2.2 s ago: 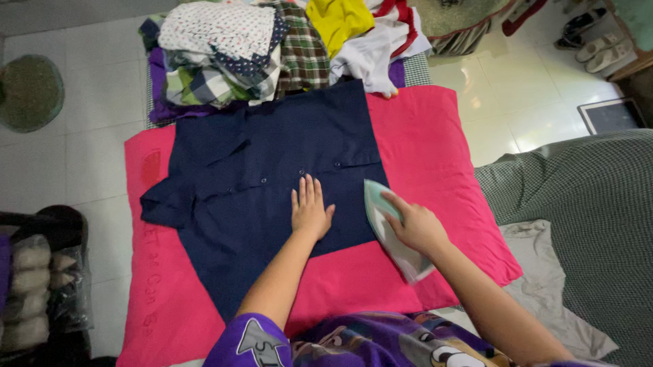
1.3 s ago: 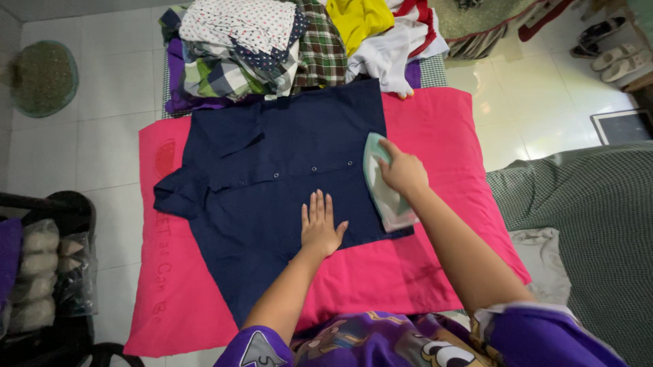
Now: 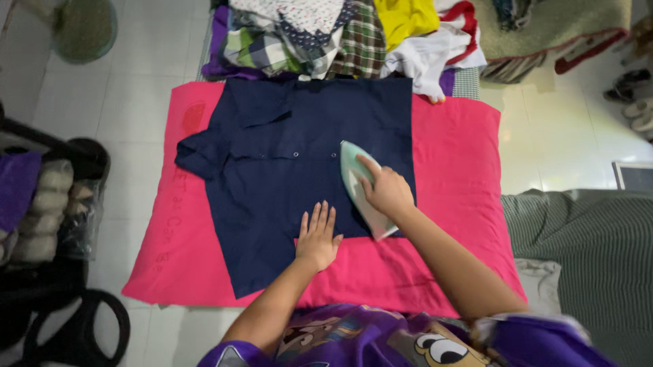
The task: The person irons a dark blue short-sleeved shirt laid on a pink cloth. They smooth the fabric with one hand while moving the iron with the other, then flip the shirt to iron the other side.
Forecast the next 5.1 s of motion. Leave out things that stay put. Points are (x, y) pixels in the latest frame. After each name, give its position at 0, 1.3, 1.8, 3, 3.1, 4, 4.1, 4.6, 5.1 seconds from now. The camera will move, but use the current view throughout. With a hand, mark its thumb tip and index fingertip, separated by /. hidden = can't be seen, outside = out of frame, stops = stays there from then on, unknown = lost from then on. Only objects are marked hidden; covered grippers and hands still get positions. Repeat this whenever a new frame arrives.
mint green and white iron: (364, 191) (351, 199) (350, 203) (377, 216) (383, 218) (355, 195) (354, 194) (394, 206) (384, 203)
left hand: (341, 235)/(331, 208) (322, 212)/(307, 176) (323, 216)/(308, 178) (318, 195)/(304, 180) (308, 175)/(307, 177) (407, 150)/(407, 150) (405, 150)/(406, 149) (341, 156)/(346, 144) (314, 199)/(300, 169)
right hand: (361, 179)/(358, 155) (347, 181)/(352, 157) (346, 185)/(350, 161) (371, 209)/(359, 185) (375, 212)/(364, 189) (372, 221)/(374, 210) (374, 218)/(378, 209) (395, 207)/(381, 181) (377, 186)/(386, 164)

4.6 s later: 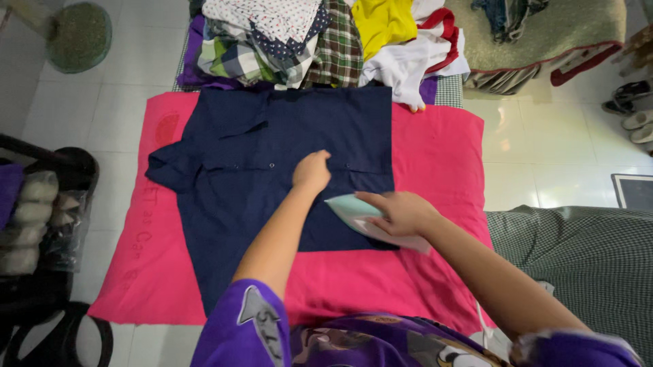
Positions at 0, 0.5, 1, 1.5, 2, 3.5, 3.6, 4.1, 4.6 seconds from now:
mint green and white iron: (369, 219) (361, 215) (345, 222) (324, 223) (282, 215) (291, 199) (291, 200) (291, 197) (298, 213)
left hand: (322, 166)/(327, 153) (293, 210)/(280, 178) (294, 211)/(278, 180) (267, 209)/(269, 184) (241, 208)/(238, 179) (239, 208)/(218, 180) (241, 209)/(220, 180) (246, 211)/(224, 182) (247, 209)/(222, 182)
right hand: (371, 221)/(357, 193) (353, 199)/(363, 175) (339, 218)/(337, 191) (319, 222)/(315, 192) (274, 207)/(277, 181) (285, 182)/(298, 158) (286, 183)/(299, 159) (284, 177)/(300, 157) (290, 199)/(302, 174)

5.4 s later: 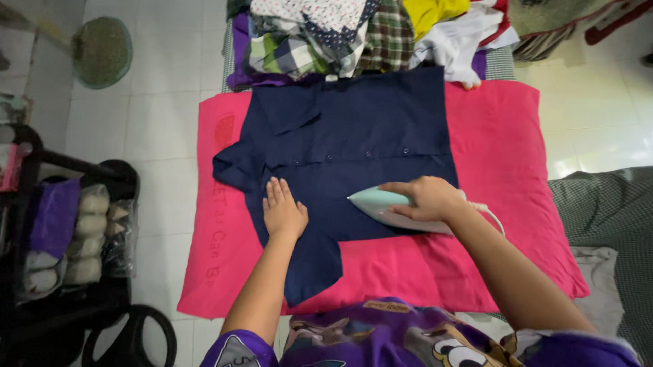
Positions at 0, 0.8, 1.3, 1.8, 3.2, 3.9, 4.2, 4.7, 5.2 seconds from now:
mint green and white iron: (396, 210) (376, 213) (356, 192) (355, 199) (329, 208) (331, 214) (318, 203) (320, 205) (377, 213)
left hand: (299, 203)/(279, 179) (291, 202)/(273, 181) (299, 204)/(291, 175) (318, 195)/(309, 169) (302, 199)/(284, 174) (288, 195)/(264, 171) (287, 194)/(265, 170) (289, 193)/(265, 170) (315, 196)/(306, 170)
right hand: (391, 210)/(379, 186) (366, 195)/(372, 172) (346, 170)/(348, 147) (348, 181)/(348, 156) (325, 197)/(319, 172) (318, 194)/(318, 170) (306, 182)/(307, 159) (304, 183)/(306, 159) (370, 197)/(370, 171)

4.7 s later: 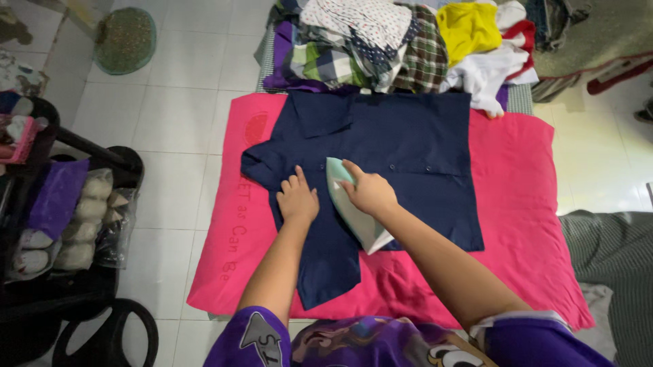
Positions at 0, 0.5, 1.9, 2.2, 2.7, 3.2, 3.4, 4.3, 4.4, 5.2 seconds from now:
mint green and white iron: (352, 205) (408, 218) (470, 221) (467, 233) (436, 216) (429, 211) (423, 199) (464, 234) (473, 239) (472, 206)
left hand: (316, 192)/(295, 166) (340, 198)/(334, 171) (403, 224)/(387, 194) (402, 222)/(387, 191) (396, 214)/(387, 191) (399, 214)/(380, 171) (397, 214)/(378, 172) (389, 216)/(369, 178) (388, 216)/(374, 180) (395, 229)/(397, 199)
right hand: (340, 182)/(343, 159) (404, 202)/(405, 177) (469, 198)/(479, 177) (461, 219)/(464, 193) (429, 197)/(431, 174) (426, 190)/(430, 168) (418, 178)/(423, 156) (461, 217)/(462, 192) (473, 221)/(473, 196) (474, 181)/(481, 165)

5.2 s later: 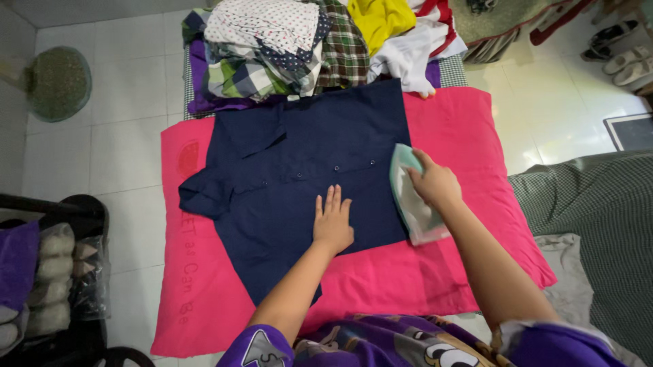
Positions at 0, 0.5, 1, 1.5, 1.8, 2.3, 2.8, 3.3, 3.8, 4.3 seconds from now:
mint green and white iron: (413, 194) (363, 219) (302, 222) (287, 227) (275, 224) (258, 223) (241, 223) (233, 226) (205, 218) (233, 231)
left hand: (349, 229)/(346, 198) (307, 227)/(293, 194) (255, 232)/(233, 207) (242, 224)/(224, 199) (240, 223)/(222, 201) (206, 220)/(192, 215) (198, 209)/(178, 209) (194, 213)/(189, 212) (195, 220)/(182, 222) (193, 228)/(185, 226)
right hand: (409, 169)/(414, 151) (356, 215)/(341, 194) (290, 222)/(272, 204) (269, 213)/(264, 187) (255, 209)/(253, 184) (241, 206)/(235, 180) (220, 211)/(211, 188) (214, 214)/(203, 192) (181, 207)/(170, 187) (215, 224)/(200, 204)

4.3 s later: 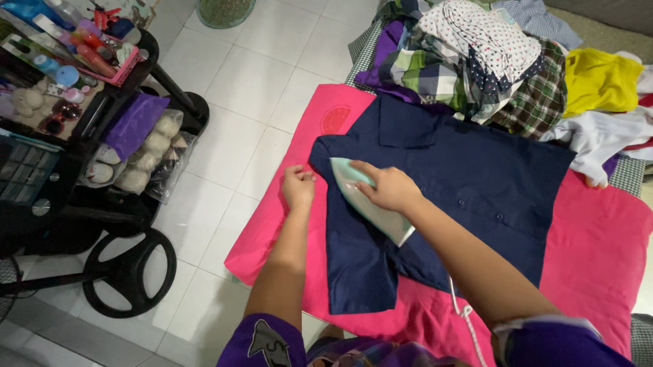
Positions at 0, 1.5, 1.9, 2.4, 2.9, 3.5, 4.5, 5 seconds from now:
mint green and white iron: (366, 200) (367, 212) (359, 204) (351, 196) (377, 205) (366, 202) (364, 204) (338, 182)
left hand: (306, 174)/(300, 168) (314, 172)/(304, 167) (313, 175)/(301, 171) (301, 171)/(290, 167) (318, 168)/(301, 163) (312, 163)/(305, 163) (314, 169)/(303, 168) (296, 178)/(288, 166)
right hand: (356, 185)/(350, 161) (358, 196)/(355, 171) (347, 188)/(343, 164) (337, 178)/(333, 155) (367, 185)/(369, 160) (356, 185)/(356, 160) (355, 190)/(350, 165) (324, 163)/(321, 140)

